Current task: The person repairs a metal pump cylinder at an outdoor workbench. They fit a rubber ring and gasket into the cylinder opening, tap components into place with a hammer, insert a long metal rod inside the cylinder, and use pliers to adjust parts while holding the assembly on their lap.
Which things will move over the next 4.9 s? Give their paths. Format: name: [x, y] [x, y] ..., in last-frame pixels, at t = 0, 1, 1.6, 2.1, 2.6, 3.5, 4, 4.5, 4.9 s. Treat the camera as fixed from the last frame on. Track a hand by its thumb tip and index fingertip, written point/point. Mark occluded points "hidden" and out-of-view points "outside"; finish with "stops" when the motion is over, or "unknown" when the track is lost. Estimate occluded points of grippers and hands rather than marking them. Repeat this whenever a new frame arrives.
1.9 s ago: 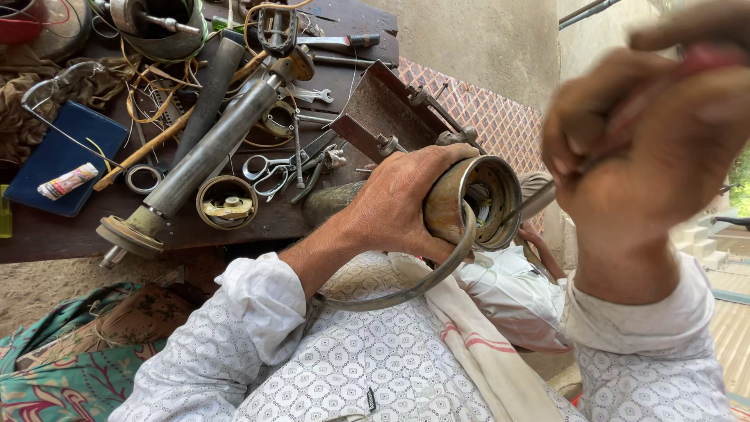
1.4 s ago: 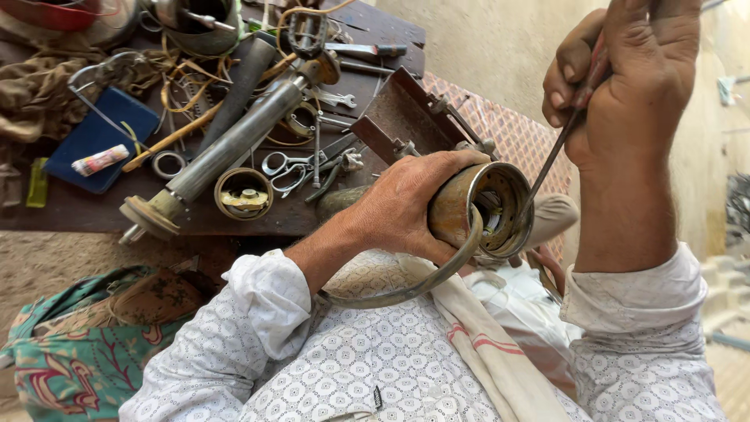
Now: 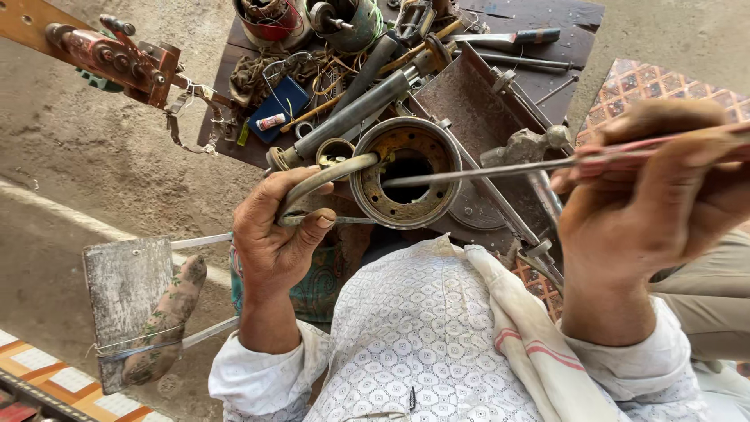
long red-handled screwdriver: [574, 162] [573, 180] [579, 220] [567, 205] hidden hidden [458, 184] [483, 202] [510, 230]
L-shaped metal socket wrench: hidden hidden hidden hidden hidden hidden [358, 60] [241, 177] [330, 248]
left hand: [333, 217]/[313, 171] [310, 213]/[318, 177] [311, 213]/[319, 177] [263, 206]/[306, 175] [288, 144]/[295, 147] [412, 165]/[413, 165] [374, 62]/[375, 58] [42, 307]/[67, 292] [92, 306]/[106, 218]
right hand: [644, 160]/[691, 123] [635, 185]/[701, 141] [648, 238]/[713, 204] [646, 249]/[695, 223] unknown

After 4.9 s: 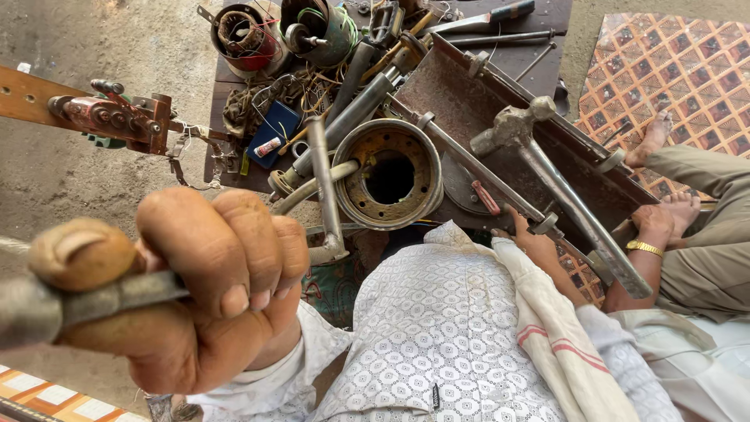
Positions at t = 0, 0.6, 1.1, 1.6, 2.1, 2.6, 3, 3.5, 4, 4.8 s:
L-shaped metal socket wrench: [322, 250] [328, 105] [452, 134] [490, 165] [499, 157] [485, 152] [466, 196] [473, 218] [469, 224] [484, 218]
left hand: [112, 336]/[110, 254] [301, 158]/[314, 41] [394, 99]/[396, 46] [395, 137]/[401, 115] [400, 142]/[414, 127] [426, 110]/[443, 97] [375, 125]/[391, 118] [340, 148]/[357, 140] [358, 137]/[377, 135] [416, 151]/[440, 147]
right hand: [490, 219]/[493, 208] [632, 299]/[633, 268] [458, 163]/[472, 128] [489, 118]/[483, 98] [507, 108]/[497, 74] [504, 159]/[518, 132] [502, 187]/[512, 170] [514, 208]/[525, 187] [513, 204]/[521, 184] [525, 198]/[526, 182]

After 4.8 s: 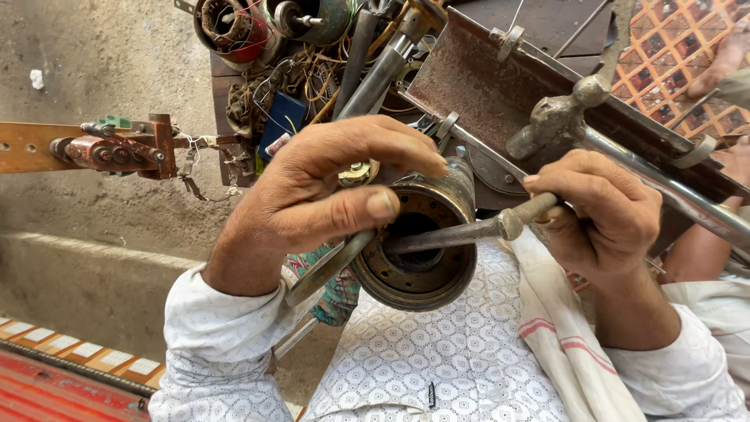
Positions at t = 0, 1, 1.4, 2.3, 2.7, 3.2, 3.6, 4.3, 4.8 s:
L-shaped metal socket wrench: [495, 226] [518, 205] [529, 189] [502, 188] [520, 179] [512, 207] [484, 221] [475, 209] [342, 241]
steel ball-peen hammer: [633, 166] [641, 165] outside [696, 252] [744, 218] [685, 229] [640, 241] [638, 203] [665, 203]
left hand: [388, 206]/[425, 177] [539, 182]/[570, 203] [545, 172]/[586, 180] [552, 164]/[585, 166] [550, 164]/[580, 167] [521, 178]/[564, 179] [500, 199]/[548, 184] [509, 123]/[543, 95] [266, 201]/[253, 186]
right hand: [542, 202]/[543, 180] [616, 166]/[641, 137] [710, 135]/[728, 135] outside outside [658, 252]/[678, 262] [604, 244]/[632, 233] [599, 200]/[634, 175] [617, 192]/[649, 162]

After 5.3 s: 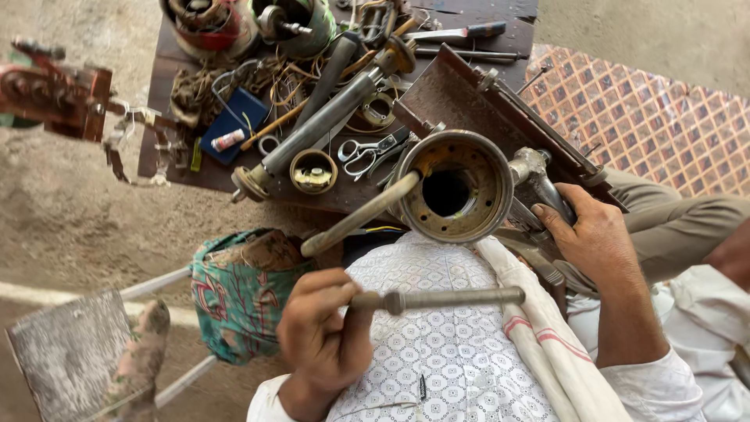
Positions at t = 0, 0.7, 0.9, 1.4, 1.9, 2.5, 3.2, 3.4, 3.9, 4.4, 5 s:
L-shaped metal socket wrench: [410, 301] [408, 229] [414, 233] [411, 237] [424, 237] [427, 236] [420, 229] [400, 244] [410, 236] [423, 238] [415, 199]
steel ball-peen hammer: [553, 202] [550, 198] [547, 196] [547, 194] [548, 193] [673, 169] [659, 135] [559, 220] [579, 208] outside [740, 128]
left hand: [370, 295]/[342, 288] [380, 278]/[359, 268] [384, 277]/[367, 267] [384, 279]/[366, 269] [395, 272]/[379, 262] [401, 265]/[396, 239] [398, 259]/[395, 235] [398, 259]/[396, 235] [397, 258]/[395, 235] [390, 267]/[386, 241] [370, 254]/[382, 223]
right hand: [538, 208]/[553, 189] [535, 205]/[551, 182] [536, 205]/[551, 183] [537, 204]/[551, 181] [535, 202]/[549, 180] [634, 191]/[674, 176] [582, 216]/[614, 186] [552, 227]/[556, 206] [568, 211]/[569, 192] [684, 177]/[740, 139] [679, 168]/[741, 116]

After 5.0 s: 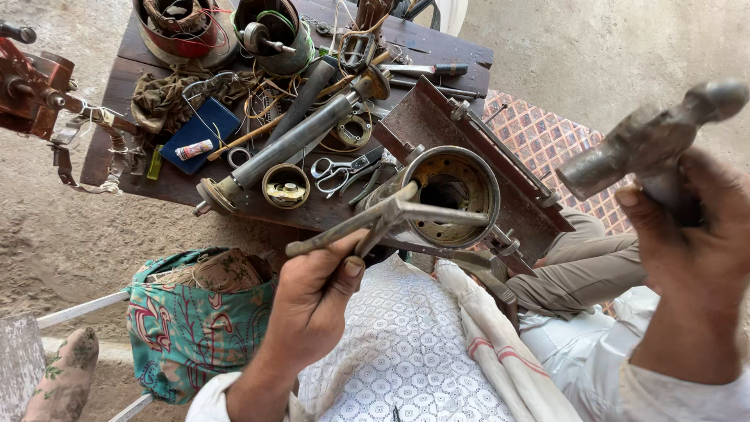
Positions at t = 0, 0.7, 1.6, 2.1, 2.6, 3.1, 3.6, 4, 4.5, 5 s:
long red-handled screwdriver: [432, 229] [432, 229] [432, 229] [432, 229] [432, 229] [432, 229] [432, 229] [453, 247] [494, 282] [351, 320]
L-shaped metal socket wrench: [404, 211] [412, 195] [400, 361] [428, 248] [414, 228] hidden hidden hidden hidden hidden
steel ball-peen hammer: [659, 164] [476, 69] [544, 226] [537, 217] [540, 218] [540, 218] [540, 218] [540, 218] [535, 211] [495, 177]
left hand: [360, 263]/[372, 234] [366, 255]/[369, 227] [361, 360]/[370, 325] [395, 280]/[398, 264] [425, 236]/[413, 205] [434, 221]/[410, 192] [440, 226]/[444, 203] [438, 235]/[438, 230] [483, 296]/[504, 275] [337, 361]/[374, 289]
right hand: [619, 193]/[661, 154] [511, 99]/[485, 34] [516, 219]/[526, 187] [530, 244]/[542, 230] [520, 311]/[524, 297] [539, 324]/[545, 309] [551, 308]/[559, 296] [557, 285]/[566, 272] [549, 240]/[556, 227] [484, 197]/[488, 188]

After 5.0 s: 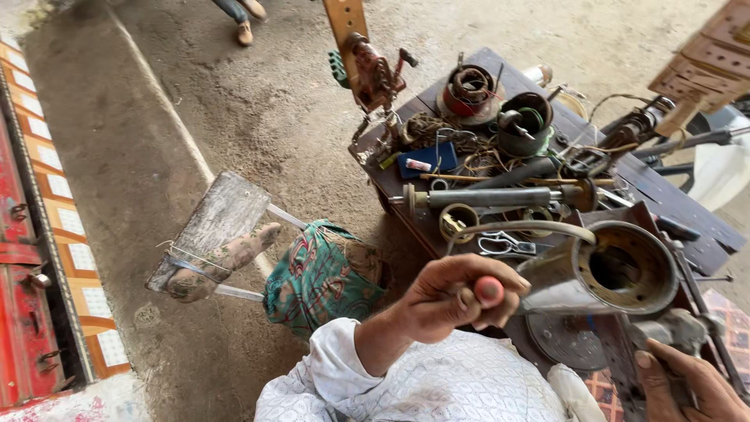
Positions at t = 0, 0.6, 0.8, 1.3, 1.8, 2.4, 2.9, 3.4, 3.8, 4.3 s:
long red-handled screwdriver: [489, 291] [366, 203] [406, 205] [561, 227] [591, 326] [584, 350] [582, 351] [591, 350] stops
steel ball-peen hammer: [674, 346] [693, 390] [691, 401] [688, 407] outside outside outside outside outside outside
left hand: [465, 303]/[516, 288] [316, 187]/[386, 193] [312, 159]/[381, 203] [554, 199]/[612, 268] outside outside outside outside outside outside
right hand: [647, 356]/[658, 353] [630, 369]/[646, 365] [636, 369]/[659, 365] [669, 401]/[703, 388] [659, 406]/[687, 391] outside outside outside outside outside

